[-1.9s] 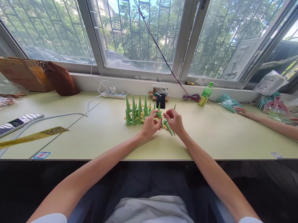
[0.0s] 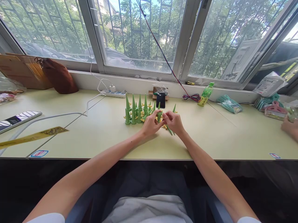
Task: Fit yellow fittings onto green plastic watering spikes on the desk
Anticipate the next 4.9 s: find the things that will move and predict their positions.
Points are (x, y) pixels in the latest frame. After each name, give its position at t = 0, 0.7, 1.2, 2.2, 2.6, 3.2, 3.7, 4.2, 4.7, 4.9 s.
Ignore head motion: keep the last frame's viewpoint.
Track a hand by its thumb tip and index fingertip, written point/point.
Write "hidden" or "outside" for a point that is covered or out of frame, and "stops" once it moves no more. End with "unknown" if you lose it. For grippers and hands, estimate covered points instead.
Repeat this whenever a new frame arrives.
green plastic watering spike: (159, 116) (159, 115) (160, 116) (166, 114) (165, 113) stops
small yellow fitting: (162, 115) (162, 115) (163, 114) (169, 117) (168, 115) (167, 114) stops
left hand: (166, 122)/(162, 112) (166, 120)/(162, 113) (166, 121)/(163, 113) (169, 121)/(169, 112) (169, 119)/(167, 111) (169, 117)/(165, 111) stops
right hand: (163, 114)/(164, 119) (163, 114)/(163, 120) (165, 113)/(164, 120) (172, 110)/(169, 120) (171, 111)/(168, 119) (169, 109)/(168, 117) (170, 109)/(171, 118) stops

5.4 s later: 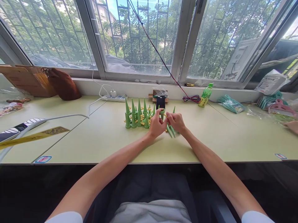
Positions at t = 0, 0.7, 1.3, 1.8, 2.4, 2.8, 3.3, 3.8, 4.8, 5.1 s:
green plastic watering spike: (162, 115) (162, 115) (165, 115) (166, 119) (166, 119) (166, 120) (168, 118) (168, 119) (168, 117) (167, 116)
left hand: (168, 118)/(165, 111) (168, 118)/(165, 112) (168, 117)/(167, 110) (166, 117)/(167, 113) (165, 117)/(166, 113) (166, 117)/(166, 113) (166, 118)/(166, 111) (168, 121)/(167, 116) (169, 121)/(168, 118) (169, 121)/(168, 121)

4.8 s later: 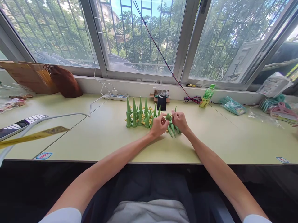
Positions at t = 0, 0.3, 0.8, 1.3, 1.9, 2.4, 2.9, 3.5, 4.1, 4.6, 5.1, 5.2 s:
left hand: (169, 121)/(169, 118) (169, 121)/(169, 121) (169, 120)/(169, 123) (169, 120)/(167, 124) (171, 117)/(166, 123) (169, 116)/(165, 123) (166, 114)/(166, 113) (168, 118)/(169, 114) (168, 119)/(169, 115) (170, 121)/(168, 117) (169, 120)/(167, 120) (169, 120)/(167, 120)

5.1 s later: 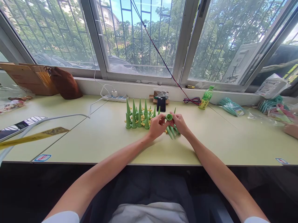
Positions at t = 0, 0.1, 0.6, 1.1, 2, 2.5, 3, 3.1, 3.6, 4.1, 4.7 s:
left hand: (169, 121)/(167, 121) (168, 121)/(166, 122) (169, 121)/(164, 124) (170, 120)/(164, 125) (169, 116)/(164, 123) (167, 116)/(164, 114) (169, 117)/(167, 116) (169, 117)/(167, 116) (169, 117)/(165, 119) (170, 117)/(164, 121) (170, 117)/(164, 122)
right hand: (170, 111)/(174, 123) (169, 111)/(173, 123) (169, 113)/(170, 122) (169, 114)/(170, 121) (173, 109)/(174, 121) (175, 107)/(177, 121) (174, 107)/(177, 121) (174, 108)/(177, 121) (172, 110)/(176, 121) (170, 111)/(175, 121) (169, 112)/(175, 122)

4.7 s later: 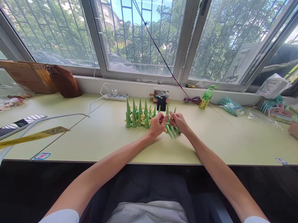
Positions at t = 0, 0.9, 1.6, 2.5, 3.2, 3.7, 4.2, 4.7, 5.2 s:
left hand: (170, 116)/(164, 121) (169, 116)/(163, 123) (168, 116)/(166, 119) (166, 117)/(169, 113) stops

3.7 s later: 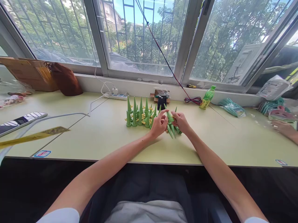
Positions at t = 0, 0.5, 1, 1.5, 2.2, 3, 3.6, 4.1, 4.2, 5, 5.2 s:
left hand: (168, 117)/(170, 111) (168, 118)/(170, 111) (168, 118)/(170, 112) (168, 118)/(170, 112) (169, 118)/(171, 112) (168, 124)/(174, 113) (174, 121)/(174, 112) (175, 118)/(174, 114) (175, 118)/(174, 114) (174, 118)/(172, 117) (174, 117)/(171, 118)

